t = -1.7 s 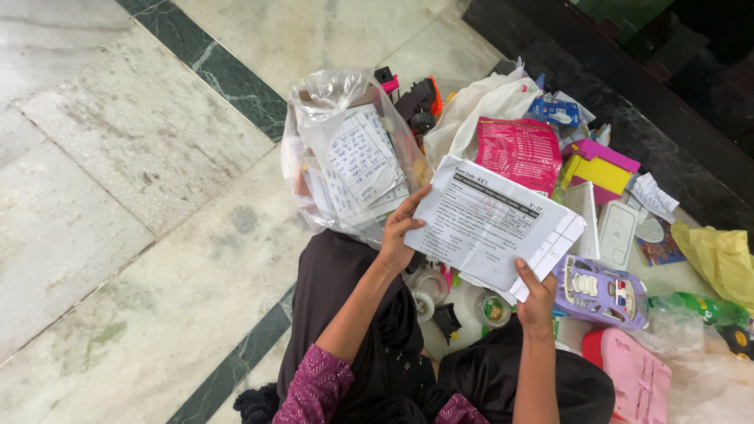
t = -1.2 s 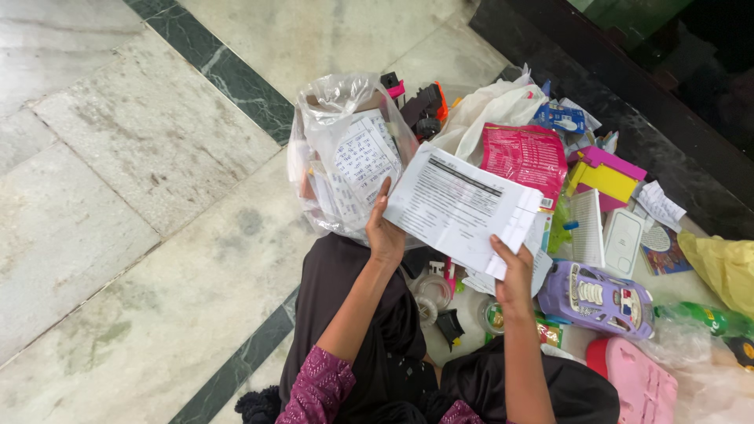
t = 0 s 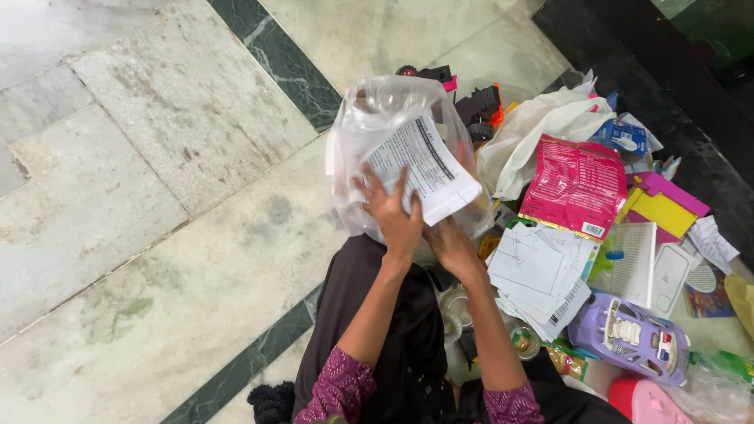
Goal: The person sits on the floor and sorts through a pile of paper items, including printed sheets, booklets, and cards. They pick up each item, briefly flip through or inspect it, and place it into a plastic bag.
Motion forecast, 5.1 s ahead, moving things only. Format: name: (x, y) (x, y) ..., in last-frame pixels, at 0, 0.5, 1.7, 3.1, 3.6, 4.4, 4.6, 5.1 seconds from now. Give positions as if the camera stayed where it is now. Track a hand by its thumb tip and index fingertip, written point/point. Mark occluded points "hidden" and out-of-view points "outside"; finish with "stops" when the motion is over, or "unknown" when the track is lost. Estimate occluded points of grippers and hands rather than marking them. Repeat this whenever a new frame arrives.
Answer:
printed answer key sheet: (422, 168) (420, 165) (403, 171) stops
white paper with ruled line drawing: (527, 266) (527, 266) (527, 266) (552, 288) (558, 291) (570, 320) (570, 322) (569, 309)
left hand: (414, 192)/(405, 166) (442, 224)/(441, 195) (499, 282)/(522, 276) (482, 267)/(485, 253) (488, 265)/(491, 254) (504, 281)/(500, 251) (513, 295)/(488, 243) (509, 298)/(509, 291)
right hand: (422, 226)/(427, 209) (452, 252)/(452, 246) (554, 311)/(559, 290) (550, 309)/(548, 298) (552, 310)/(553, 296) (564, 331)/(578, 312) (566, 331)/(582, 316) (571, 329)/(577, 317)

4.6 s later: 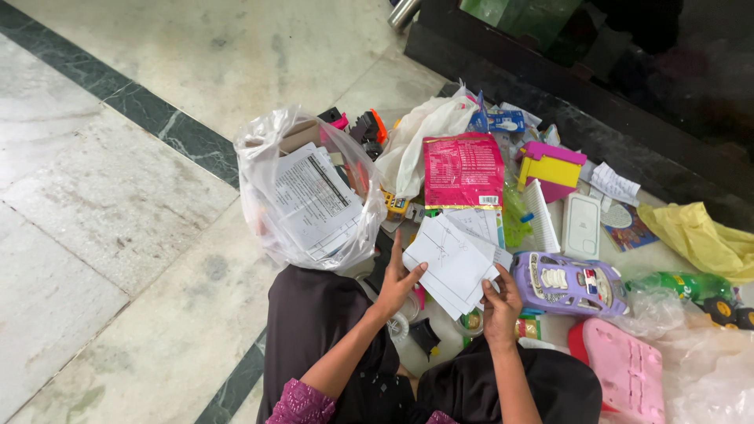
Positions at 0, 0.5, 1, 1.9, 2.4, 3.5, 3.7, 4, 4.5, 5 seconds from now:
white paper with ruled line drawing: (451, 264) (444, 250) (395, 217) (324, 187) (304, 188) (309, 182) (304, 179) (297, 175) (296, 186) (296, 186)
white paper with blue scribbles: hidden hidden (454, 254) (454, 254) (454, 254) (454, 254) (454, 254) (454, 254) (454, 254) (438, 277)
left hand: (425, 266)/(396, 231) (422, 269)/(423, 264) (372, 234)/(354, 209) (318, 214)/(296, 198) (311, 215)/(270, 202) (321, 217)/(310, 196) (318, 214)/(306, 194) (322, 208)/(320, 190) (398, 246)/(397, 230) (405, 250)/(401, 242)
right hand: (485, 283)/(495, 265) (483, 278)/(486, 266) (449, 246)/(451, 228) (359, 194)/(358, 185) (337, 197)/(340, 186) (325, 213)/(316, 202) (321, 209)/(312, 200) (364, 231)/(355, 221) (486, 275)/(489, 262) (480, 280)/(486, 270)

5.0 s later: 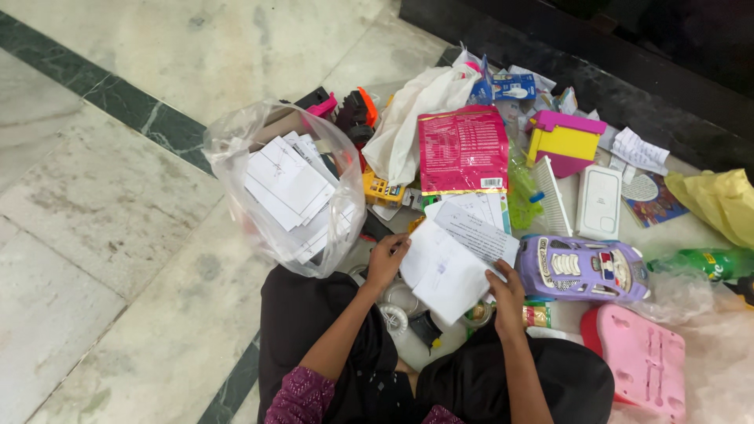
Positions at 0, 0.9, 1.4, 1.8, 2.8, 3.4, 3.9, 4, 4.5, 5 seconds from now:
white paper with blue scribbles: (445, 270) (437, 272) (453, 261) (454, 246) (407, 230) (336, 194) (294, 190) (294, 193) (298, 190) (289, 183)
left hand: (409, 243)/(405, 234) (412, 242)/(411, 231) (413, 253)/(414, 242) (426, 284)/(429, 267) (387, 264)/(391, 258) (311, 228)/(282, 208) (294, 215)/(259, 206) (302, 215)/(263, 200) (307, 221)/(289, 194) (313, 213)/(309, 196)
right hand: (490, 272)/(497, 261) (471, 278)/(467, 269) (485, 275)/(485, 263) (481, 278)/(486, 266) (467, 253)/(480, 235) (377, 203)/(385, 189) (327, 194)/(334, 179) (324, 201)/(328, 185) (336, 222)/(345, 191) (397, 242)/(395, 230)

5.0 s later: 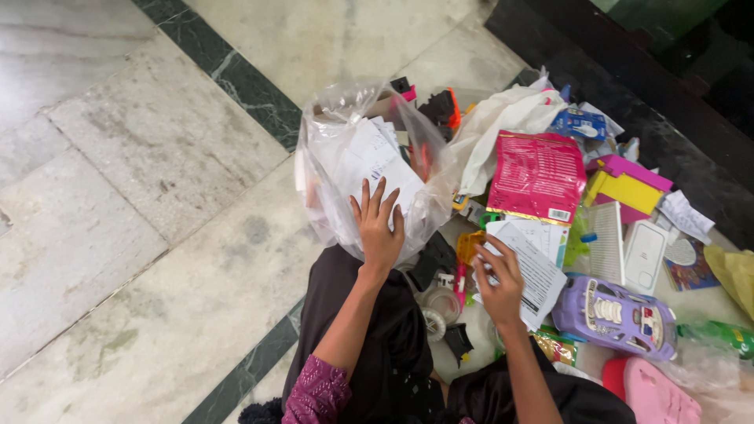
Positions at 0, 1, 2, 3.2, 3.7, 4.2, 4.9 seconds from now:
white paper with blue scribbles: (377, 171) (390, 182) stops
printed sheet with black header bar: (525, 276) (514, 286) (505, 291) (506, 286) (499, 277) (492, 263) (413, 208)
left hand: (396, 208)/(398, 191) (457, 278)/(463, 266) (468, 288)/(466, 285) (473, 283)/(468, 247) (477, 300)/(477, 297) (463, 280)/(463, 278) (372, 218)/(362, 197)
right hand: (476, 259)/(477, 247) (542, 320)/(552, 310) (540, 319)/(540, 310) (540, 325)/(544, 318) (534, 321)/(535, 309) (539, 318)/(541, 303) (428, 219)/(440, 196)

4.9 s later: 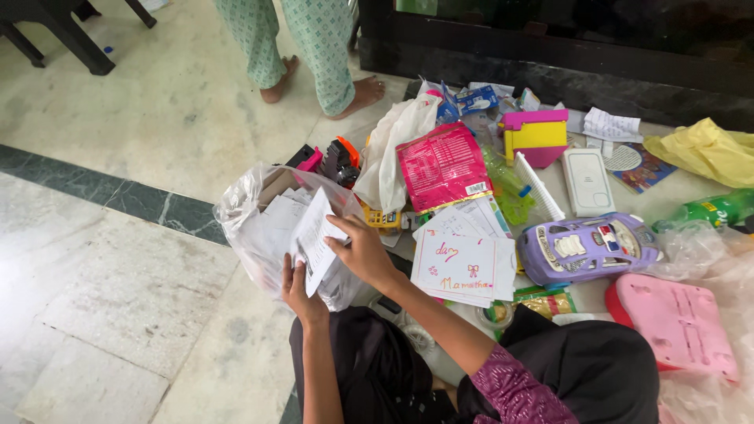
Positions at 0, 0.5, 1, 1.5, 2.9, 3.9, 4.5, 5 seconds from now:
printed sheet with black header bar: (318, 238) (293, 235) (297, 225) (310, 205) (310, 205) (310, 205) (310, 205) hidden
handmade card with pink and orange lettering: (459, 265) (459, 265) (459, 265) (459, 265) (442, 255) (424, 250) (342, 211) (301, 221)
left hand: (299, 261)/(288, 249) (289, 261)/(271, 250) (305, 264)/(273, 250) (299, 259)/(289, 246) (402, 265)/(403, 259) (410, 275)/(411, 273) (338, 263)/(313, 247) (316, 252)/(281, 247)
right hand: (327, 241)/(328, 218) (333, 262)/(343, 240) (323, 275)/(317, 253) (364, 304)/(356, 297) (479, 258)/(480, 253) (468, 258)/(470, 244) (388, 225)/(393, 208) (328, 235)/(330, 199)

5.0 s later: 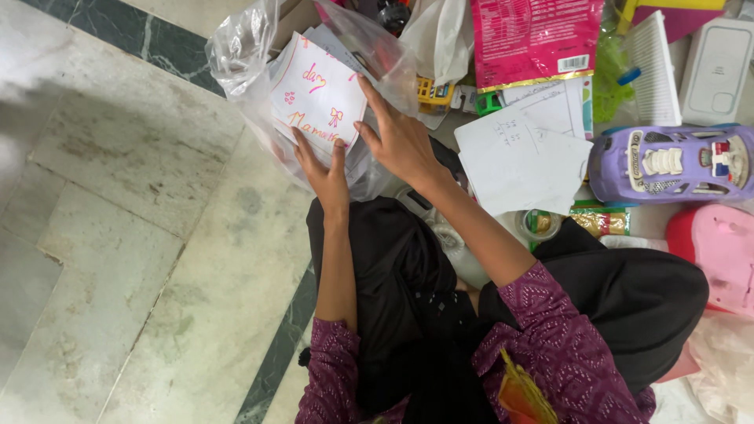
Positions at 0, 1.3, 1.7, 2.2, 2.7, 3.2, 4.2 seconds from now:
white paper with small handwritten numbers: (504, 161) (504, 161) (504, 161) (510, 166) (514, 167) (516, 159) (522, 151)
left hand: (339, 141)/(294, 127) (419, 177)/(425, 159) (497, 180)/(493, 154) (472, 194)/(465, 189) (480, 195)/(476, 185) (479, 188)/(474, 180) (478, 187)/(480, 174)
right hand: (355, 126)/(363, 72) (578, 189)/(579, 176) (578, 191)/(578, 179) (557, 190)/(561, 177) (548, 193)/(559, 177) (554, 188)/(560, 173) (558, 191)/(560, 180)

